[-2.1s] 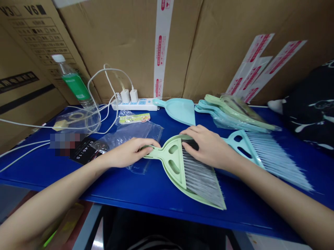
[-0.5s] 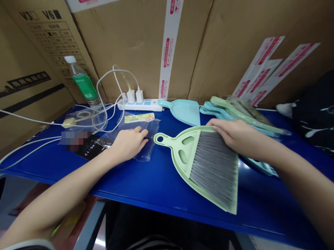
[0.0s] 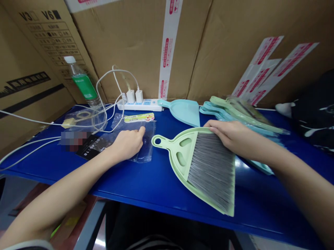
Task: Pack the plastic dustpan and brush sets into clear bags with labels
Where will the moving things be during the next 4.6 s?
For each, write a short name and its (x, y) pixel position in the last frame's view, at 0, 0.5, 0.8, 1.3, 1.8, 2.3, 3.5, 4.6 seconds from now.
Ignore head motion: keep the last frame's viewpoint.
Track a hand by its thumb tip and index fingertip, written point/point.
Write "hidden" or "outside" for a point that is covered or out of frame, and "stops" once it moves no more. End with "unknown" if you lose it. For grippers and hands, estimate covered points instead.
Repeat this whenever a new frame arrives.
green dustpan and brush set: (200, 165) (200, 168) (198, 170) (188, 173) (189, 177) (181, 170) (186, 162) (182, 163)
clear plastic bag: (141, 140) (149, 149) (150, 151) (147, 153) (149, 153) (147, 158) (153, 153) (157, 153)
left hand: (139, 138)/(140, 136) (147, 144)/(150, 144) (149, 147)/(152, 147) (151, 148)/(155, 149) (154, 148)/(156, 149) (160, 148)/(160, 151) (148, 137)/(146, 141) (147, 133)/(142, 134)
right hand: (208, 127)/(210, 138) (207, 129)/(209, 140) (201, 131)/(204, 143) (198, 133)/(197, 145) (196, 135)/(196, 147) (192, 135)/(190, 144) (197, 130)/(191, 136) (191, 135)/(186, 139)

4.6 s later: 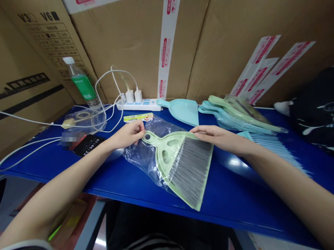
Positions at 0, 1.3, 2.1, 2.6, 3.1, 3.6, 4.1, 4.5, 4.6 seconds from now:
green dustpan and brush set: (181, 162) (168, 149) (170, 145) (169, 146) (170, 148) (167, 149) stops
clear plastic bag: (156, 153) (172, 154) (177, 149) (177, 151) (177, 154) (174, 157) (172, 161) stops
left hand: (145, 133)/(141, 134) (133, 127)/(135, 129) (131, 129)/(134, 128) (133, 127)/(134, 126) (143, 132)/(142, 133) (143, 131)/(142, 133) (144, 132)/(145, 132) (147, 136)/(148, 135) (147, 135)/(148, 135)
right hand: (189, 134)/(184, 138) (195, 135)/(184, 133) (199, 138)/(185, 127) (198, 139)/(186, 130) (200, 131)/(192, 129) (198, 135)/(194, 138) (199, 144)/(203, 149) (193, 143)/(203, 149) (193, 145)/(205, 151)

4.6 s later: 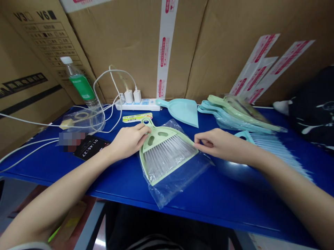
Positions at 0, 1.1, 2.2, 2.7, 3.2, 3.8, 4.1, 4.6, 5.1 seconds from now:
left hand: (146, 135)/(147, 135) (147, 140)/(151, 137) (149, 142)/(152, 134) (157, 146)/(154, 149) (156, 150)/(153, 154) (153, 151)/(153, 152) (153, 151)/(154, 150) stops
right hand: (193, 145)/(205, 151) (191, 154)/(209, 155) (191, 164)/(208, 157) stops

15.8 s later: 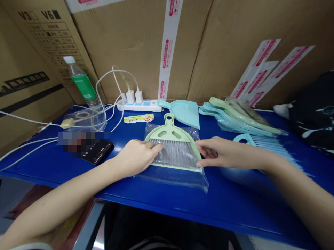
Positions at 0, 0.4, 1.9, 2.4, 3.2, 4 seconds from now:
left hand: (154, 153)/(158, 149) (154, 153)/(157, 150) (154, 153)/(157, 149) (154, 153)/(157, 150) (154, 157)/(159, 156) (135, 131)/(141, 124)
right hand: (192, 165)/(209, 158) (192, 165)/(209, 158) (193, 165)/(209, 158) (191, 165)/(192, 157) (188, 165)/(175, 158) (207, 139)/(201, 137)

